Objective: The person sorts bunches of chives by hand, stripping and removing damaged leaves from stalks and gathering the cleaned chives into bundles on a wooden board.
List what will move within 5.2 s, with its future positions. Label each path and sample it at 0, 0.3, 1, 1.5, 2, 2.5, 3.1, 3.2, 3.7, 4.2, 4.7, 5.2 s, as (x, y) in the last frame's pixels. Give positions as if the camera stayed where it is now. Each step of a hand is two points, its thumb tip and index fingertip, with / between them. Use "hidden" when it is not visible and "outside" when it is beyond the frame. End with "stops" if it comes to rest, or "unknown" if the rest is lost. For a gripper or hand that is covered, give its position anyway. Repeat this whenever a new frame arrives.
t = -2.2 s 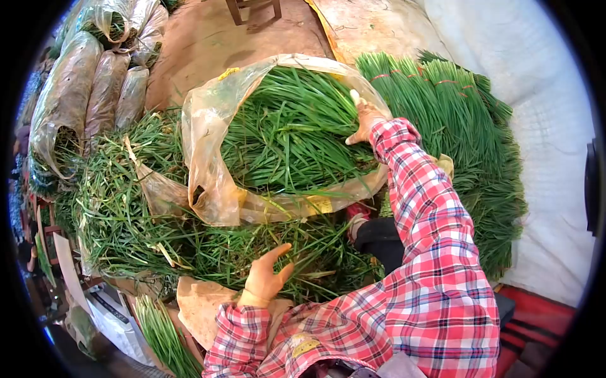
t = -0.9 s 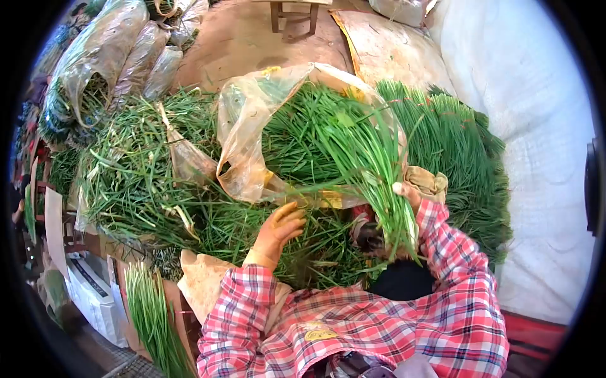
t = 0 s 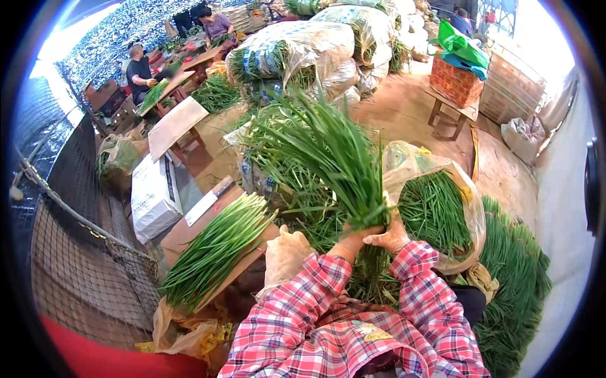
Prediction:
bunch of green chives: (352, 180) (373, 213) (367, 197) (321, 203) (294, 202) (327, 278) (340, 239) (332, 236) (328, 247) (328, 250) (319, 260) (314, 234)
left hand: (379, 228)/(371, 214) (373, 258)/(373, 228) (379, 217)/(373, 203) (295, 156)/(296, 150) (303, 195)/(291, 179) (258, 290)/(267, 266) (333, 295)/(334, 281) (319, 299)/(322, 285) (286, 296)/(281, 278) (290, 299)/(288, 273) (284, 321)/(287, 308) (283, 285)/(282, 266)
right hand: (365, 241)/(379, 200) (372, 256)/(375, 227) (371, 248)/(372, 236) (409, 246)/(412, 243) (363, 242)/(314, 236) (370, 223)/(348, 216) (345, 251)/(338, 240) (365, 228)/(349, 225) (374, 211)/(381, 187) (384, 198)/(376, 185) (438, 197)/(432, 196) (323, 251)/(329, 239)

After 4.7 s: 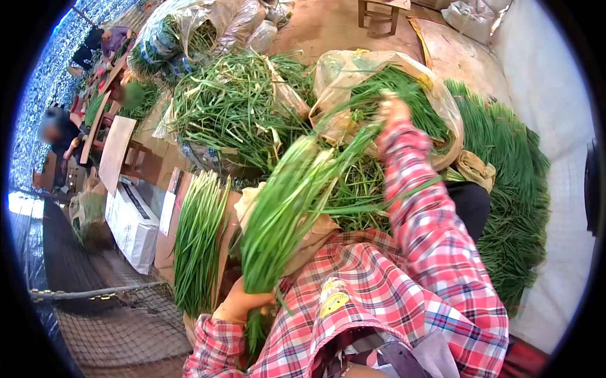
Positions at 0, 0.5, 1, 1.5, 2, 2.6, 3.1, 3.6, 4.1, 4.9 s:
bunch of green chives: (279, 215) (265, 189) (267, 200) (266, 218) (253, 217) (251, 219) (244, 211) (234, 222) (231, 218) (206, 182)
left hand: (272, 298)/(271, 280) (258, 257)/(247, 237) (246, 262)/(233, 235) (224, 261)/(226, 229) (211, 266)/(210, 230) (211, 255)/(214, 218) (217, 244)/(204, 209) (197, 250)/(196, 216) (193, 230)/(213, 195) (199, 239)/(189, 214)
right hand: (391, 93)/(383, 95) (281, 203)/(285, 186) (325, 132)/(322, 137) (340, 135)/(348, 130) (339, 158)/(341, 151) (296, 176)/(297, 163) (296, 174)/(296, 152) (335, 155)/(337, 151) (249, 178)/(259, 183) (290, 250)/(288, 236)

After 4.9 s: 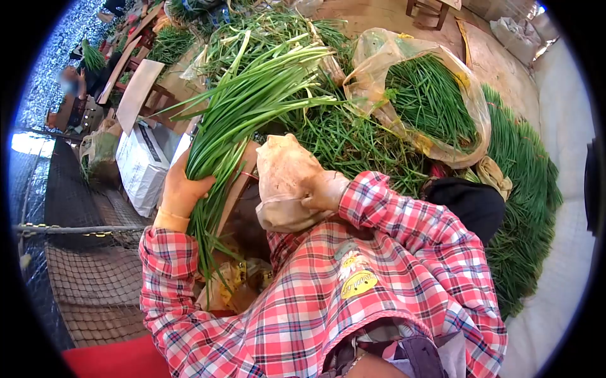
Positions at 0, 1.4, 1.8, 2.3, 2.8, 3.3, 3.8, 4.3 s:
bunch of green chives: (232, 118) (290, 149) (304, 154) (303, 154) (296, 161) (297, 154) (287, 157) (288, 160)
left hand: (211, 175)/(206, 148) (270, 189)/(263, 159) (274, 202)/(271, 175) (282, 218)/(279, 194) (274, 211)/(264, 186) (274, 203)/(259, 177) (250, 203)/(243, 170) (245, 200)/(249, 166)
right hand: (302, 207)/(302, 193) (313, 128)/(315, 105) (373, 75)/(363, 78) (339, 120)/(341, 125) (348, 121)/(355, 106) (338, 126)/(343, 128) (362, 106)/(359, 108) (327, 128)/(327, 132)

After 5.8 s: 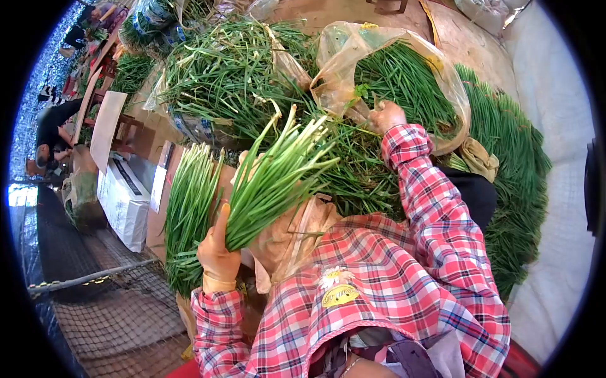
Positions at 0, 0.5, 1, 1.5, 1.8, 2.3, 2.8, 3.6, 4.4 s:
bunch of green chives: (268, 184) (238, 177) (259, 183) (271, 186) (284, 177) (269, 185) (279, 187) (281, 208) (294, 152)
left hand: (233, 236)/(227, 206) (216, 229)/(197, 203) (243, 239)/(229, 210) (257, 248)/(247, 221) (268, 256)/(271, 245) (253, 249)/(272, 250) (273, 256)/(287, 255) (279, 263)/(283, 251) (283, 227)/(264, 171)
right hand: (370, 113)/(375, 107) (288, 127)/(287, 104) (377, 86)/(373, 95) (369, 106)/(363, 107) (349, 126)/(346, 116) (351, 146)/(349, 147) (302, 164)/(311, 146) (315, 128)/(308, 122) (306, 144)/(283, 144)

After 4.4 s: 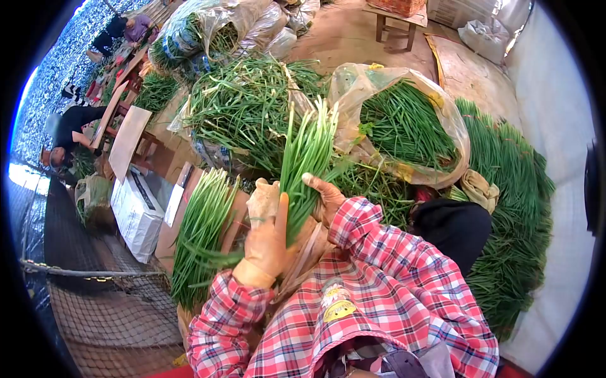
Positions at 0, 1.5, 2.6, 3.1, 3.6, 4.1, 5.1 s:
bunch of green chives: (300, 180) (290, 209) (265, 225) (274, 236) (277, 240) (281, 234) (296, 234)
left hand: (287, 244)/(274, 193) (290, 256)/(283, 231) (257, 276)/(252, 242) (271, 274)/(267, 238) (271, 277)/(268, 244) (264, 283)/(259, 248) (268, 274)/(267, 242)
right hand: (310, 172)/(292, 173) (304, 185)/(307, 143) (372, 184)/(373, 177) (277, 235)/(270, 224) (279, 230)/(276, 226) (360, 157)/(359, 147) (339, 169)/(338, 165)

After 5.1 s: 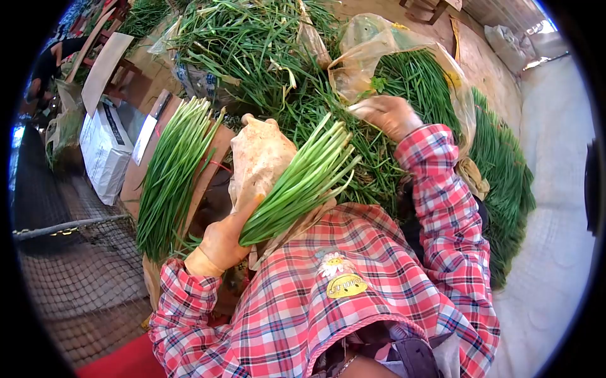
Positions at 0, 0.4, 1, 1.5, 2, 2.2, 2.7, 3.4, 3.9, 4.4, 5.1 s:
bunch of green chives: (294, 189) (278, 179) (282, 152) (290, 160) (269, 153) (288, 157) (326, 163) (390, 25) (499, 45) (494, 89) (487, 103)
left hand: (254, 234)/(258, 195) (253, 243)/(249, 200) (272, 234)/(270, 188) (274, 238)/(268, 194) (261, 237)/(261, 198) (277, 236)/(271, 188) (288, 225)/(293, 179) (270, 85)/(251, 29) (292, 152)/(301, 124) (271, 108)/(276, 94) (368, 108)/(366, 82)
right hand: (358, 121)/(355, 116) (405, 107)/(398, 96) (351, 152)/(317, 125) (345, 112)/(343, 103) (364, 131)/(353, 135) (351, 135)/(313, 124) (395, 95)/(355, 56) outside unknown

